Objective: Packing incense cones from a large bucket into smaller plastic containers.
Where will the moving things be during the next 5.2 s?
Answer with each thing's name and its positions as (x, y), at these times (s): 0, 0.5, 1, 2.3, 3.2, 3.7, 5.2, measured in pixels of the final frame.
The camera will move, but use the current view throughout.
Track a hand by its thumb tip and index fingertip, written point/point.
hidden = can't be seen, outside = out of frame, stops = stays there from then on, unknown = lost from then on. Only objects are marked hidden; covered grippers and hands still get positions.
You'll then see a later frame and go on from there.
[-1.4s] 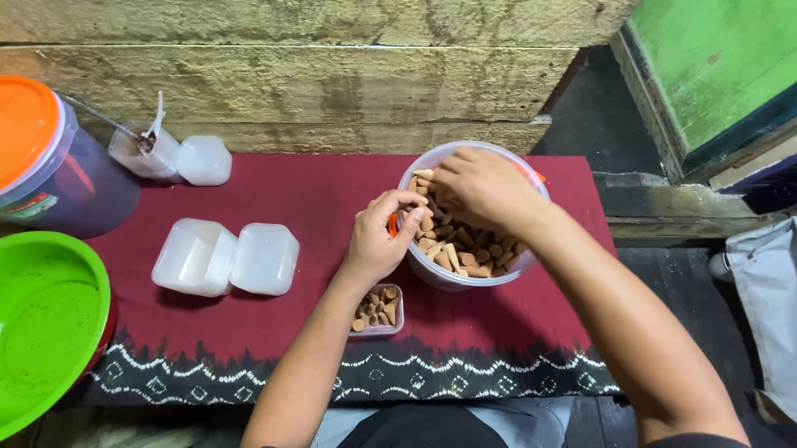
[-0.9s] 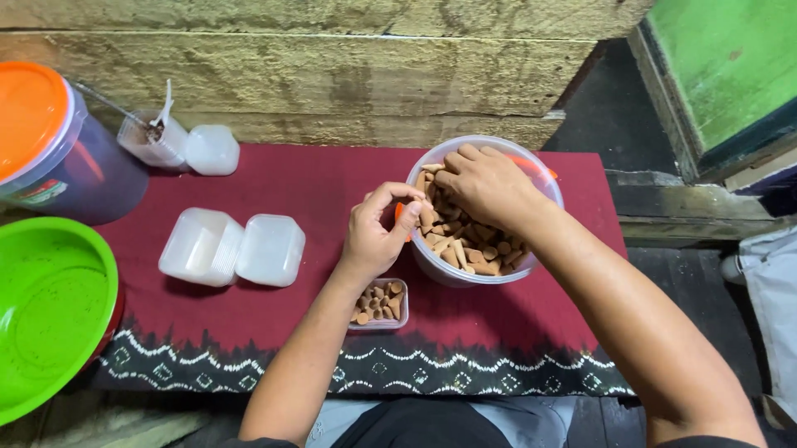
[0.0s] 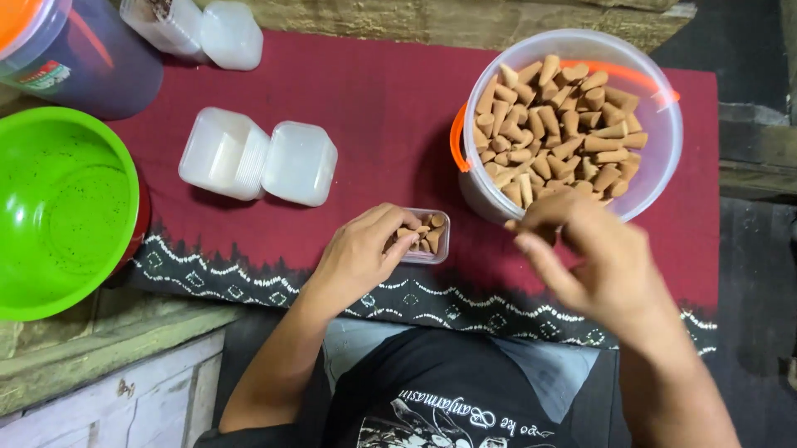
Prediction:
brown incense cone: (512, 225) (436, 250) hidden hidden hidden hidden hidden
left hand: (412, 235)/(412, 231) (405, 251)/(411, 245) (407, 251)/(407, 246) (406, 251)/(404, 253) (400, 253)/(403, 249) (407, 254)/(415, 246) (413, 258)/(409, 245)
right hand: (518, 242)/(525, 226) (439, 257)/(435, 241) (422, 258)/(428, 255) (446, 251)/(428, 253) (448, 259)/(437, 249) (460, 269)/(455, 264) (504, 117)/(514, 117)

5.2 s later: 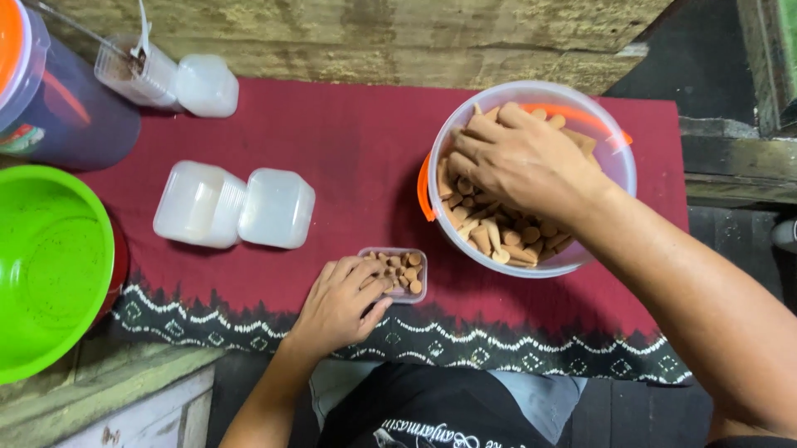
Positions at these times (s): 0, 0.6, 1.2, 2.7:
left hand: (390, 299)/(385, 286) (381, 290)/(374, 285) (378, 295)/(373, 287) (446, 167)/(453, 133)
right hand: (466, 165)/(476, 164) (503, 153)/(502, 142) (418, 307)/(413, 292) (628, 203)/(614, 160)

